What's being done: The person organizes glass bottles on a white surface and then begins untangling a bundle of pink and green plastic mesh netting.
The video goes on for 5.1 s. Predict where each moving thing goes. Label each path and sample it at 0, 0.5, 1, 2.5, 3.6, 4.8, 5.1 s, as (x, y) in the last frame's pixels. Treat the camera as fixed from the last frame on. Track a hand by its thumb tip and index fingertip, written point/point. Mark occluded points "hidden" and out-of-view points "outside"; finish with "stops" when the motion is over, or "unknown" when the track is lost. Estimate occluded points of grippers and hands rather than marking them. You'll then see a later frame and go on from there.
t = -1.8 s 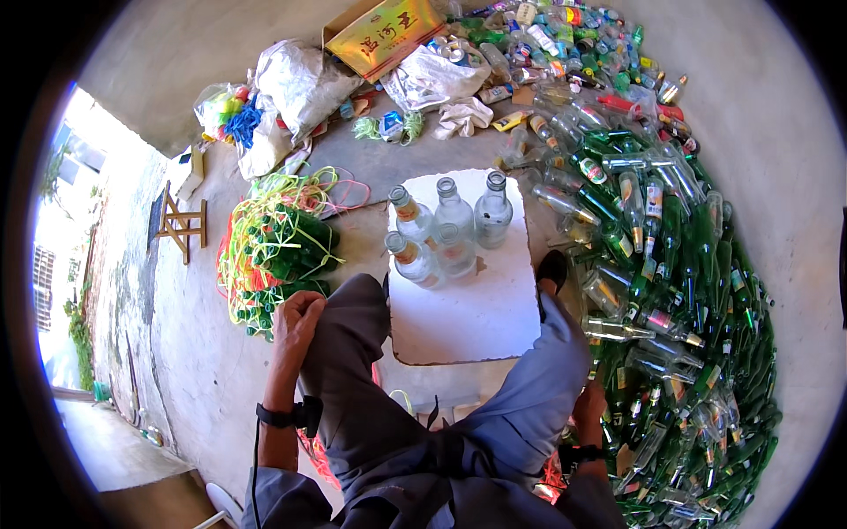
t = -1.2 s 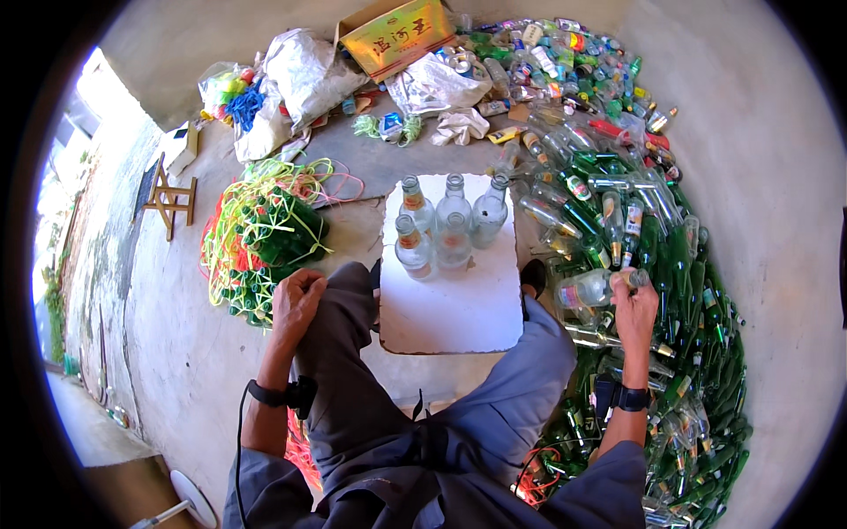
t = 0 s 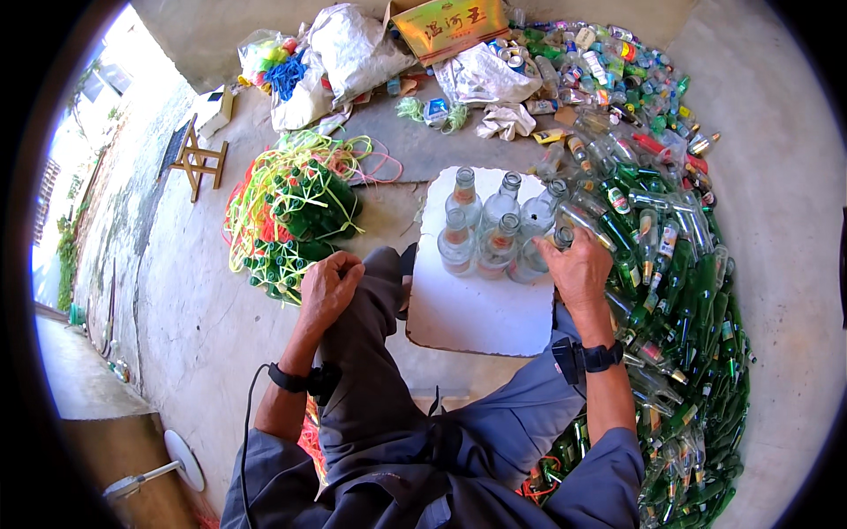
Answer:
left hand: (357, 268)/(354, 267) (359, 268)/(356, 264) (358, 267)/(354, 264) (434, 211)/(461, 212) (422, 212)/(437, 211) (353, 207)/(356, 211) (351, 208)/(355, 212)
right hand: (540, 242)/(568, 239) (543, 245)/(557, 238) (540, 252)/(550, 241) (563, 228)/(543, 226) (610, 228)/(579, 232) (590, 348)/(582, 361) (599, 348)/(592, 367)

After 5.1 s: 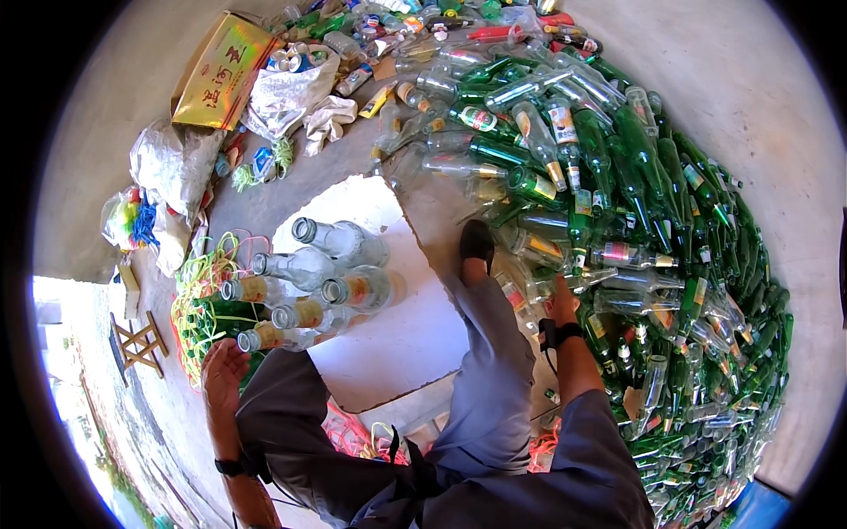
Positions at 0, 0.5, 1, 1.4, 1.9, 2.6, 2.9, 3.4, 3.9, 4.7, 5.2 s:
clear unlabelled glass bottle: (569, 283) (569, 289) (592, 288) (582, 249) (388, 368) (346, 369) (339, 361) (346, 356) stops
clear glass bottle with orange label: (515, 299) (515, 299) (515, 299) (515, 299) (515, 299) (515, 299) (515, 299) (515, 299) (520, 307) (519, 293) (543, 296)
left hand: (221, 343)/(228, 341) (224, 343)/(234, 342) (226, 344)/(235, 344) (231, 347)/(243, 342) (330, 446)/(307, 395) (348, 368)/(338, 354) (342, 362)/(331, 346) (342, 370)/(325, 341) (331, 380)/(301, 344) (324, 391)/(296, 361) (322, 392)/(302, 370)
right hand: (562, 274)/(565, 297) (567, 280)/(572, 302) (573, 287)/(570, 302) (566, 263)/(575, 248) (389, 399)/(393, 356) (440, 403)/(442, 381) (524, 376)/(523, 369) (532, 361)/(537, 353) (538, 347)/(546, 336) (532, 342)/(539, 329) (542, 294)/(550, 291)

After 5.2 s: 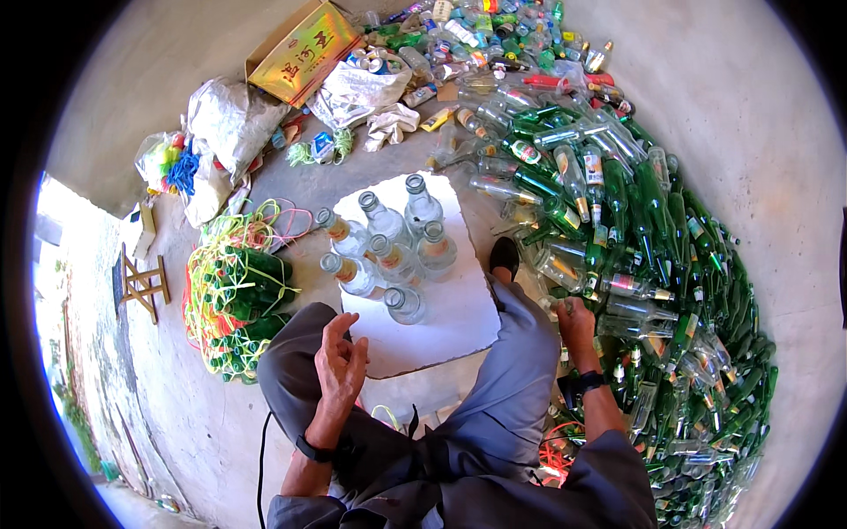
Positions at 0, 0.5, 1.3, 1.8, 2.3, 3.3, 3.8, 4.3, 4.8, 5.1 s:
clear glass bottle with orange label: (557, 308) (564, 269) (400, 376) (353, 329) (360, 316) stops
left hand: (363, 342)/(349, 317) (381, 343)/(379, 329) (414, 377)/(397, 355) (366, 337)/(353, 315) (366, 322)/(359, 299) (366, 333)/(348, 298) (287, 330)/(283, 317) (266, 323)/(272, 322) (264, 322)/(271, 326) (261, 321)/(269, 329)
right hand: (559, 303)/(566, 302) (605, 253)/(609, 255) (386, 374)/(400, 359) (421, 386)/(425, 372) (434, 387)/(439, 372) (469, 378)/(476, 367) (551, 347)/(545, 346) (526, 377)/(522, 382) (550, 292)/(540, 298) (562, 271)/(551, 278)

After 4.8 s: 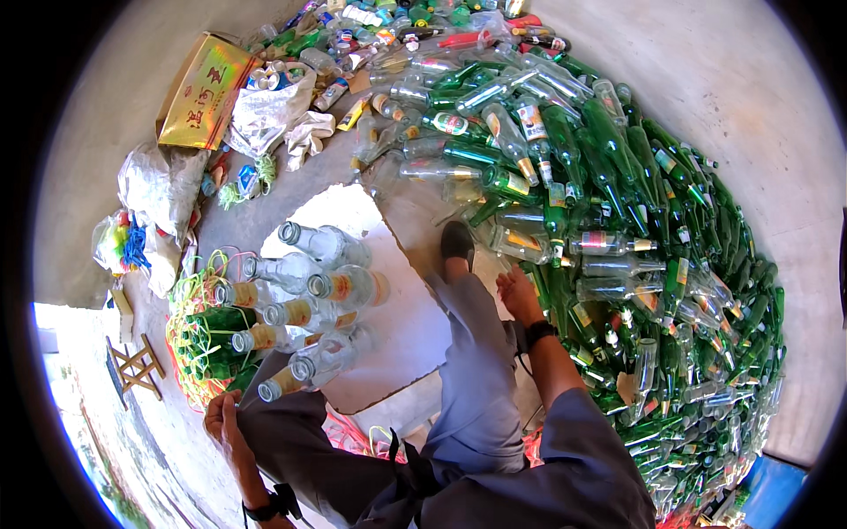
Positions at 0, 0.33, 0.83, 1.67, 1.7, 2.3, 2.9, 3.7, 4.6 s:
clear glass bottle with orange label: (521, 245) (525, 244) (520, 247) (541, 282) (545, 281) (559, 252) (390, 327) (376, 325) (343, 361)
left hand: (225, 397)/(234, 397) (222, 397)/(233, 401) (224, 399)/(236, 404) (230, 400)/(242, 400) (230, 399)/(241, 399) (210, 382)/(219, 372) (270, 366)/(278, 359) (295, 358)/(303, 355) (304, 350)/(318, 350)
right hand: (516, 267)/(507, 275) (525, 240)/(515, 249) (533, 239)/(525, 248) (548, 273)/(543, 273) (551, 273)/(545, 272) (548, 255)/(556, 233) (406, 325)/(412, 293) (396, 331)/(397, 294) (384, 324)/(377, 310)

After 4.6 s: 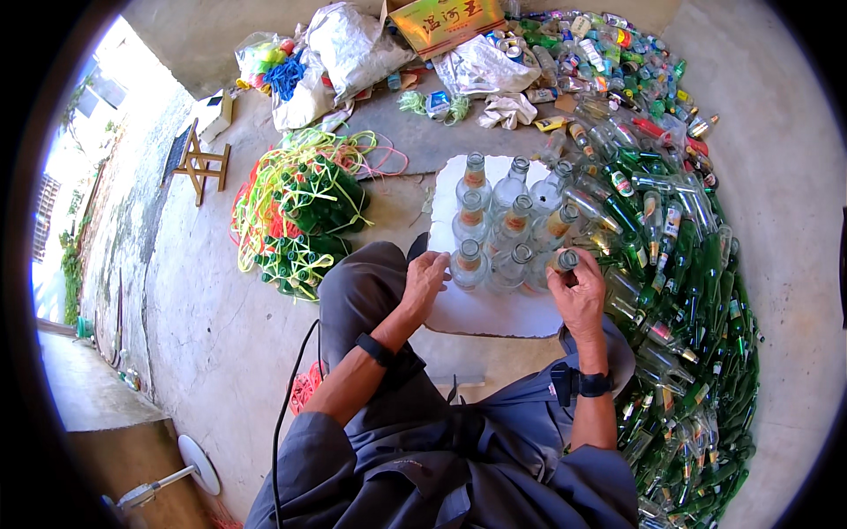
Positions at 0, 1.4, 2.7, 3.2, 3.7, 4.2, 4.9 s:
clear glass bottle with orange label: (468, 264) (471, 263) (489, 260) stops
clear glass bottle with orange label: (549, 270) (553, 270) (569, 264) (573, 268) (580, 261) (568, 261) (576, 257)
left hand: (445, 253)/(451, 262) (445, 238)/(462, 229) (451, 221)/(473, 222) (459, 224)/(476, 219) (416, 149)/(415, 149) (286, 281)/(282, 278) (342, 414)/(342, 417)
right hand: (554, 273)/(560, 260) (569, 267)/(556, 257) (589, 256)/(568, 246) (590, 260)/(575, 248) (599, 254)/(581, 244) (588, 253)/(574, 244) (591, 251)/(575, 247)

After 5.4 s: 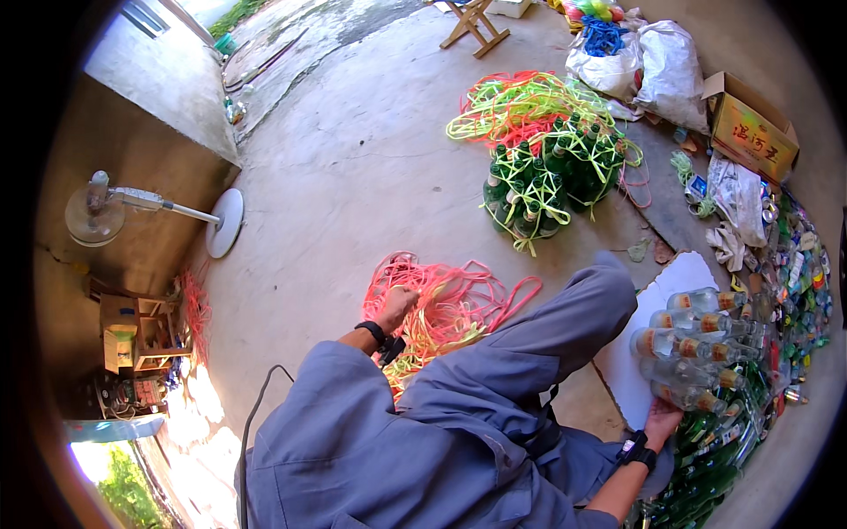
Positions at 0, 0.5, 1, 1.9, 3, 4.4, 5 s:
pink plastic netting cord: (418, 294) (375, 259) (378, 244) (389, 223) (467, 210) (611, 262) (633, 271)
left hand: (412, 297)/(411, 303) (367, 233)/(369, 229) (371, 208)/(375, 204) (387, 183)/(391, 177) (471, 170)/(481, 164) (574, 289)/(581, 253) (587, 277)/(590, 279)
right hand: (683, 397)/(675, 388) (680, 397)/(674, 388) (676, 397)/(672, 391) (674, 400)/(668, 395) (654, 396)/(644, 398) (679, 253)/(660, 235) (721, 275)/(704, 241)

